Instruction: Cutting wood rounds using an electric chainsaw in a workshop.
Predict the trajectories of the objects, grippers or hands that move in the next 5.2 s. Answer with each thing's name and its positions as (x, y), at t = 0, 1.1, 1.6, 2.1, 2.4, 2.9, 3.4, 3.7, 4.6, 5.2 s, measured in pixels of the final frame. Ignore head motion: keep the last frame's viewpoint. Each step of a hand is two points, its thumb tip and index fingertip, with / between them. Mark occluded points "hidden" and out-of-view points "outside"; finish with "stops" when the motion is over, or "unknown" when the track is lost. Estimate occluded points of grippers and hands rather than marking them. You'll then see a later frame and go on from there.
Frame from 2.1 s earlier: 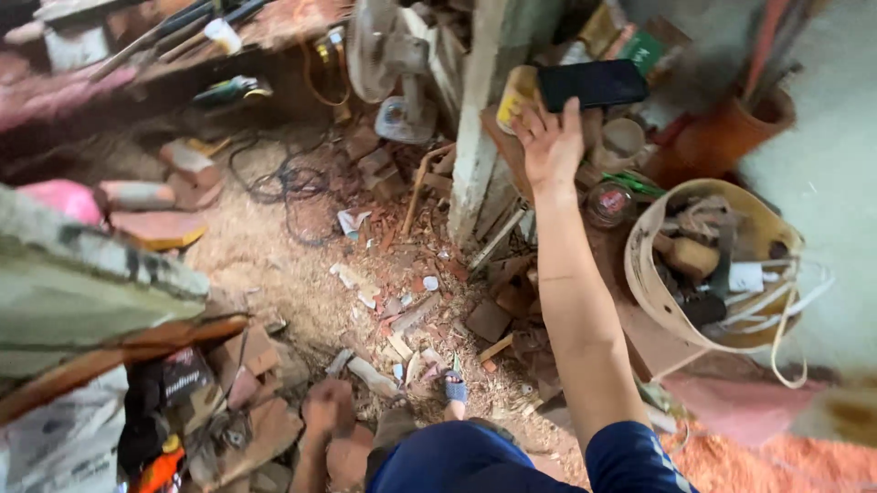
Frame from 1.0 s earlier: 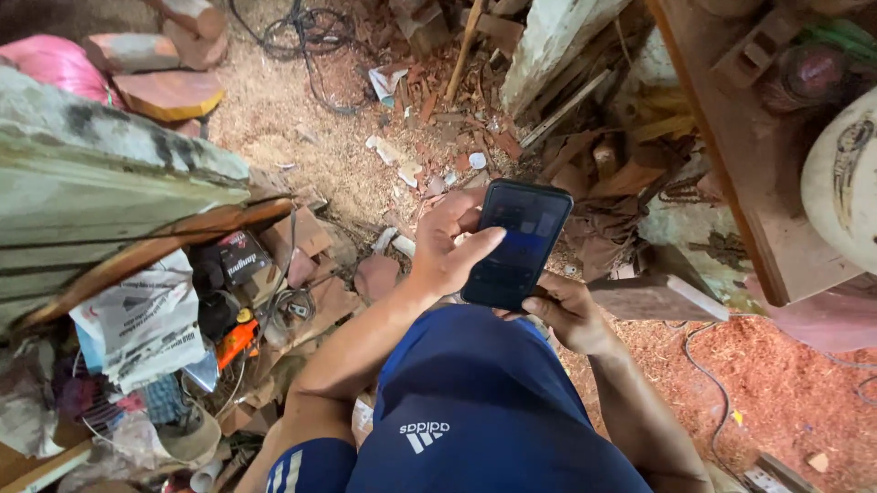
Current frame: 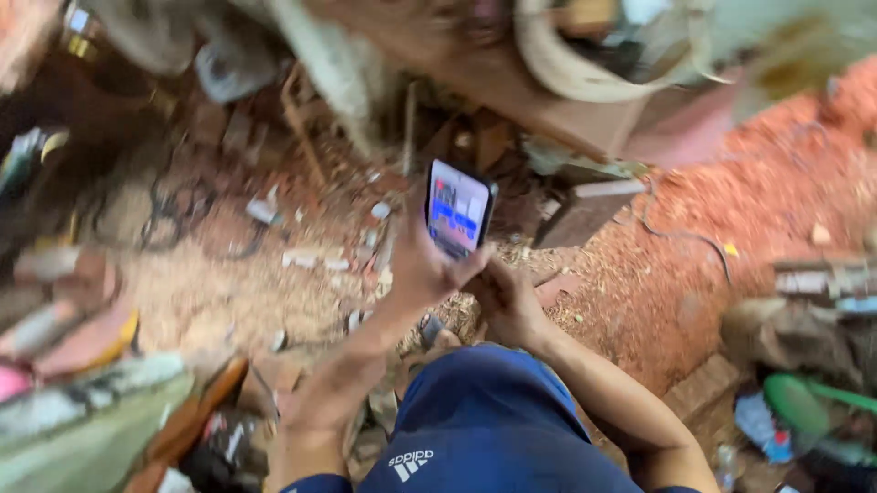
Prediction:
teal electric chainsaw: hidden hidden hidden (805, 16) (805, 16) (805, 16) (805, 16) (804, 14) outside outside
left hand: (493, 251)/(429, 176) (757, 48)/(736, 21) outside outside outside outside outside outside outside outside
right hand: (468, 296)/(463, 280) (785, 407)/(775, 405) (782, 360)/(775, 361) (825, 237)/(814, 239) (864, 112)/(856, 118) outside/(818, 10) outside outside outside outside

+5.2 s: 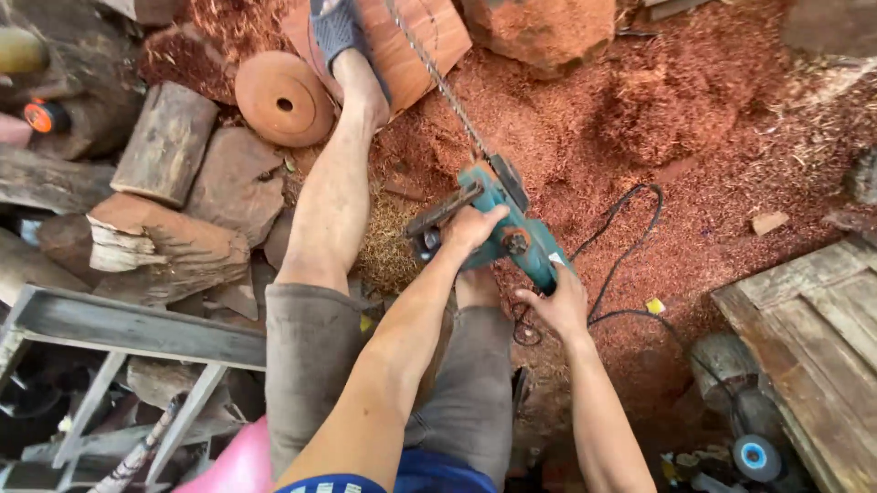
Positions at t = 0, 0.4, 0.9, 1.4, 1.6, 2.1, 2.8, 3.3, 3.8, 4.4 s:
teal electric chainsaw: (496, 212) (479, 143) (482, 140) (481, 138) (481, 137) (482, 135) (479, 133) (479, 130) (473, 128) (470, 125)
left hand: (505, 214)/(483, 218) (483, 144)/(461, 160) (480, 131)/(468, 158) (478, 125)/(467, 139) (477, 123)/(465, 138) (473, 122)/(461, 143) (470, 117)/(454, 142) (470, 111)/(447, 121) (468, 109)/(444, 114) (464, 100)/(442, 122)
right hand: (516, 291)/(547, 263) (486, 219)/(507, 202) (497, 209)/(503, 200) (498, 207)/(503, 198) (498, 208)/(504, 198) (499, 207)/(505, 199) (498, 210)/(506, 198) stops

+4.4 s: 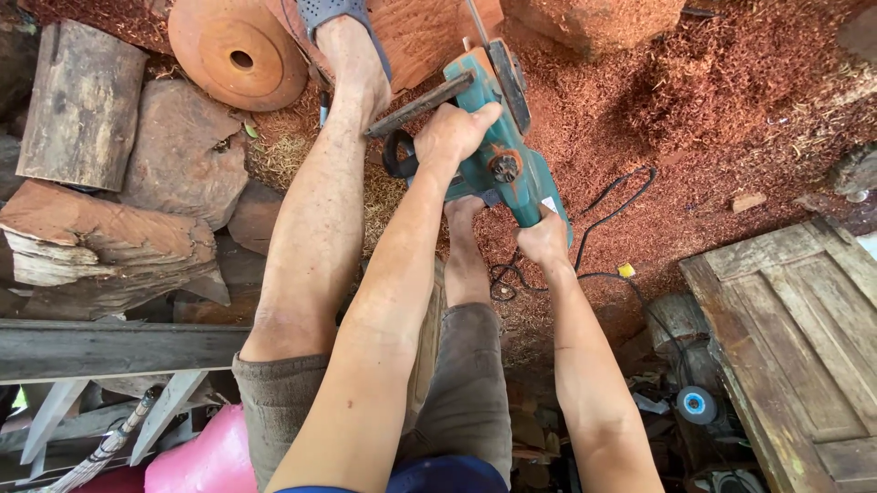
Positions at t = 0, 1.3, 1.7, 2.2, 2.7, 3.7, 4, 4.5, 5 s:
teal electric chainsaw: (485, 112) (500, 151) (504, 220) (439, 257) (382, 240) (347, 219) (320, 223) (325, 203) (353, 181)
reddish wood slab marked with a circle: (411, 30) (411, 30) (411, 30) (411, 30) (383, 49) (273, 65) stops
left hand: (499, 111)/(461, 124) (518, 173)/(488, 162) (529, 263)/(510, 262) (442, 291)/(425, 277) (391, 260)/(387, 248) (354, 242)/(366, 256) (333, 249)/(340, 264) (329, 214)/(329, 203) (334, 196)/(335, 194)
right hand: (517, 231)/(531, 212) (508, 238)/(521, 222) (523, 304)/(548, 270) (525, 308)/(508, 281) (383, 80)/(409, 67) (497, 238)/(532, 215) (479, 340)/(514, 318) (341, 287)/(368, 241) (388, 251)/(404, 223)

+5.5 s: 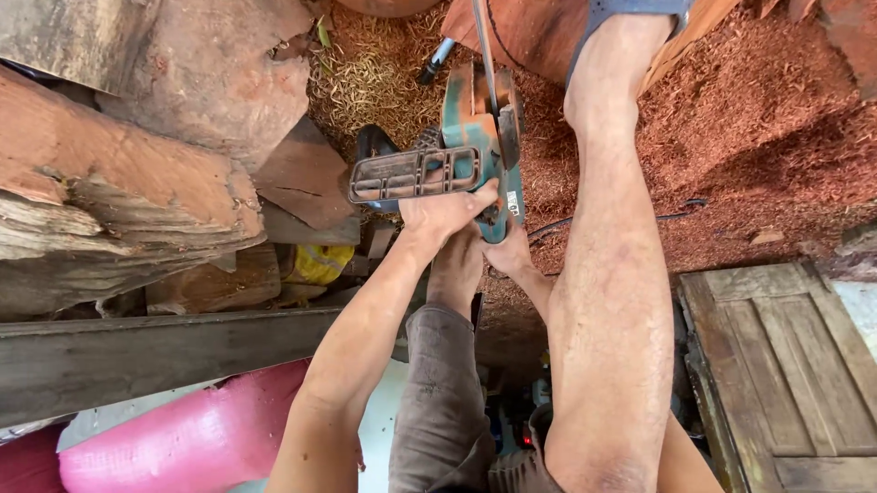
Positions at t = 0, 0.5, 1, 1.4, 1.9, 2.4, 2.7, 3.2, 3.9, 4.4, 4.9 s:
teal electric chainsaw: (477, 151) (479, 144) (477, 138) (475, 138) (482, 137) (479, 138) (480, 138) (481, 142) (482, 139) (476, 155) (443, 133)
left hand: (498, 187)/(471, 176) (500, 182)/(473, 173) (496, 180)/(472, 174) (494, 184)/(470, 178) (491, 181)/(468, 174) (491, 181)/(460, 180) (488, 179)/(457, 182) (491, 179)/(466, 178) (493, 182)/(476, 173) (486, 196)/(459, 170) (459, 180)/(434, 162)
right hand: (507, 196)/(524, 165) (576, 78)/(574, 53) outside (572, 59)/(569, 41) (543, 190)/(552, 170) (489, 224)/(510, 201) (479, 262)/(500, 239) (483, 257)/(502, 234) (472, 253)/(499, 224) (477, 250)/(506, 220) (437, 260)/(462, 226)

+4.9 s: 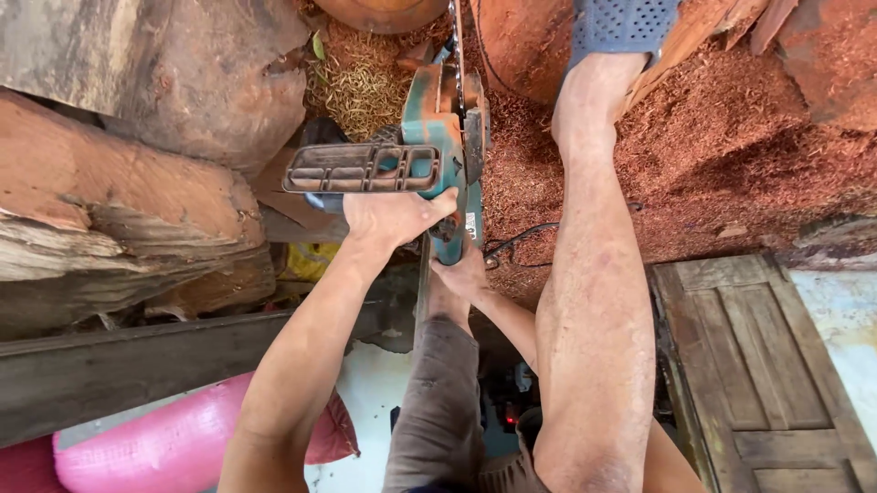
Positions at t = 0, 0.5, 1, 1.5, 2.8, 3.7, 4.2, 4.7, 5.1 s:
teal electric chainsaw: (438, 144) (433, 128) (434, 117) (435, 116) (434, 117) (434, 115) (437, 134) (346, 212) (383, 204)
left hand: (456, 195)/(431, 175) (448, 172)/(396, 173) (442, 164)/(387, 181) (444, 165)/(390, 169) (441, 165)/(395, 159) (436, 161)/(401, 143) (437, 178)/(398, 163) (376, 262)/(342, 259) (403, 245)/(375, 261)
right hand: (431, 261)/(454, 228) (399, 262)/(415, 254) (397, 257)/(414, 237) (400, 256)/(417, 231) (439, 244)/(467, 220) (538, 266)/(554, 259) (596, 230)/(610, 229) (700, 280)/(705, 279) (689, 109)/(718, 96)

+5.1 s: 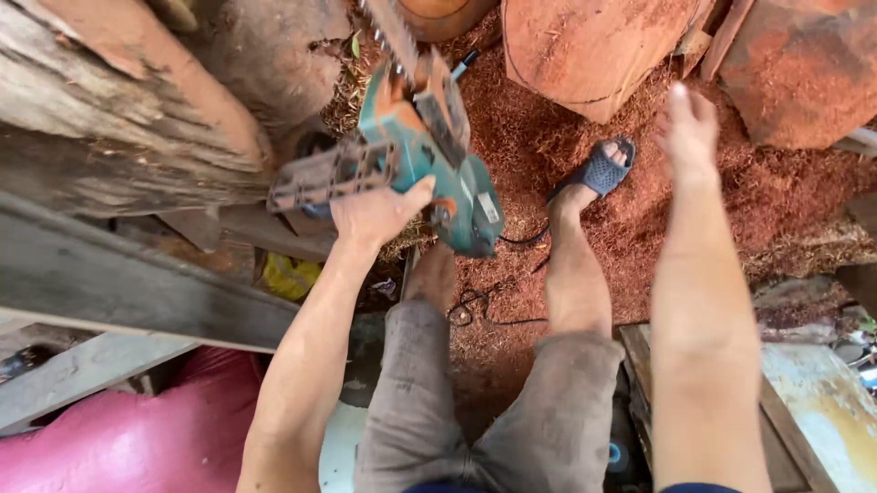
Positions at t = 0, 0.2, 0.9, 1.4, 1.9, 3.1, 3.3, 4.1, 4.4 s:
teal electric chainsaw: (411, 151) (427, 182) (439, 186) (443, 111) (443, 99) (448, 92) stops
reddish wood slab marked with a circle: (596, 44) (596, 38) (578, 19) stops
left hand: (428, 186)/(388, 219) (436, 206)/(402, 199) (452, 231)/(416, 209) (462, 141)/(420, 115) (459, 128)/(430, 96) (459, 115)/(417, 113) (460, 112)/(425, 102) (454, 117)/(412, 113) (461, 110)/(431, 92)
right hand: (674, 85)/(689, 91) (618, 71)/(617, 82) (672, 227)/(683, 209) (399, 233)/(428, 214) (410, 219)/(426, 209) stops

